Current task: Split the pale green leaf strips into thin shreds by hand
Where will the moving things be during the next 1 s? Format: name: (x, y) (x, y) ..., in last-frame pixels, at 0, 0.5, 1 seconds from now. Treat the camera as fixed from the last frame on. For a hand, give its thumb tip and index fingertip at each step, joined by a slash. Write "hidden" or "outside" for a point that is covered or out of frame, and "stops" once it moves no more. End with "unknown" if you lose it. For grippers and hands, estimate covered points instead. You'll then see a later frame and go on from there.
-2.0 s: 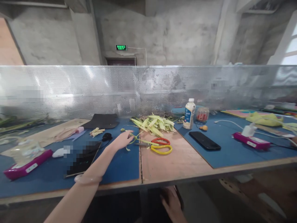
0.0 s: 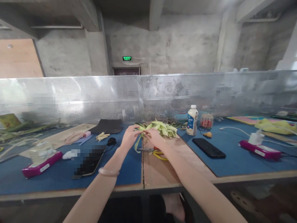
right hand: (145, 135)/(144, 133) (149, 130)/(149, 131) (150, 131)/(149, 131)

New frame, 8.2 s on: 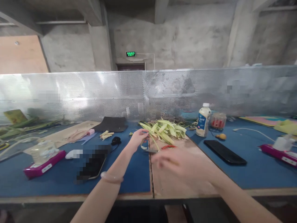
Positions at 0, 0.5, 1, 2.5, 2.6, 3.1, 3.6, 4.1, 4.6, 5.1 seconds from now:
pale green leaf strip bunch: (149, 133) (150, 131) (147, 132) (147, 129) (147, 129) (146, 130) stops
left hand: (150, 134)/(149, 132) (149, 131)/(149, 131) (148, 130)/(147, 134) (149, 130)/(149, 133) (149, 130)/(149, 134) (149, 130)/(148, 133) (150, 130)/(150, 132) (149, 129)/(150, 130) (148, 128)/(150, 128) (146, 127)/(148, 126)
right hand: (166, 160)/(160, 158) (153, 134)/(151, 134) (152, 137)/(151, 137) (148, 136)/(149, 133) (148, 136)/(149, 134) (148, 137)/(148, 136) (149, 133)/(147, 137) (150, 134)/(148, 136) (151, 133)/(148, 135) (150, 137)/(148, 136)

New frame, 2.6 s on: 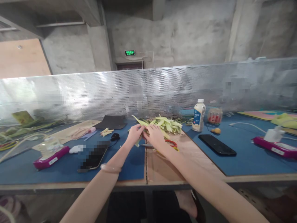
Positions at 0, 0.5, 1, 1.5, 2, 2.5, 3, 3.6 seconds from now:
left hand: (145, 126)/(145, 130) (145, 127)/(145, 129) (146, 126)/(147, 128) (145, 125)/(147, 126) (144, 124)/(146, 124) (142, 123)/(144, 123) (145, 125)/(146, 126) (147, 129)/(147, 126)

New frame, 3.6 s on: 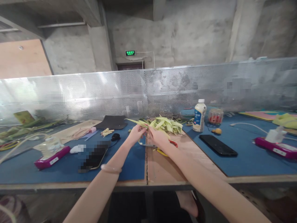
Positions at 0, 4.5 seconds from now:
pale green leaf strip bunch: (143, 125) (154, 125)
left hand: (147, 129)/(148, 126) (160, 141)/(162, 139)
right hand: (149, 132)/(148, 127) (160, 124)/(159, 124)

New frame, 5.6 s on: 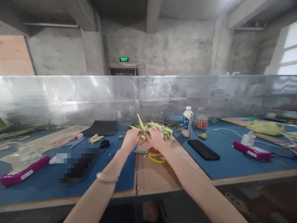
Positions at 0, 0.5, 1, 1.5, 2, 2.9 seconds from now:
pale green leaf strip bunch: (143, 129) (142, 130) (141, 132) (138, 132) (134, 130) (140, 131)
left hand: (142, 135)/(142, 133) (139, 134)/(140, 134) (136, 132)/(138, 131) (135, 131)/(136, 132) (133, 127)/(135, 130) (141, 130)/(143, 132)
right hand: (147, 133)/(146, 134) (149, 133)/(147, 133) (148, 131)/(148, 129) (141, 138)/(144, 144) (141, 139)/(141, 146) (145, 130)/(141, 131)

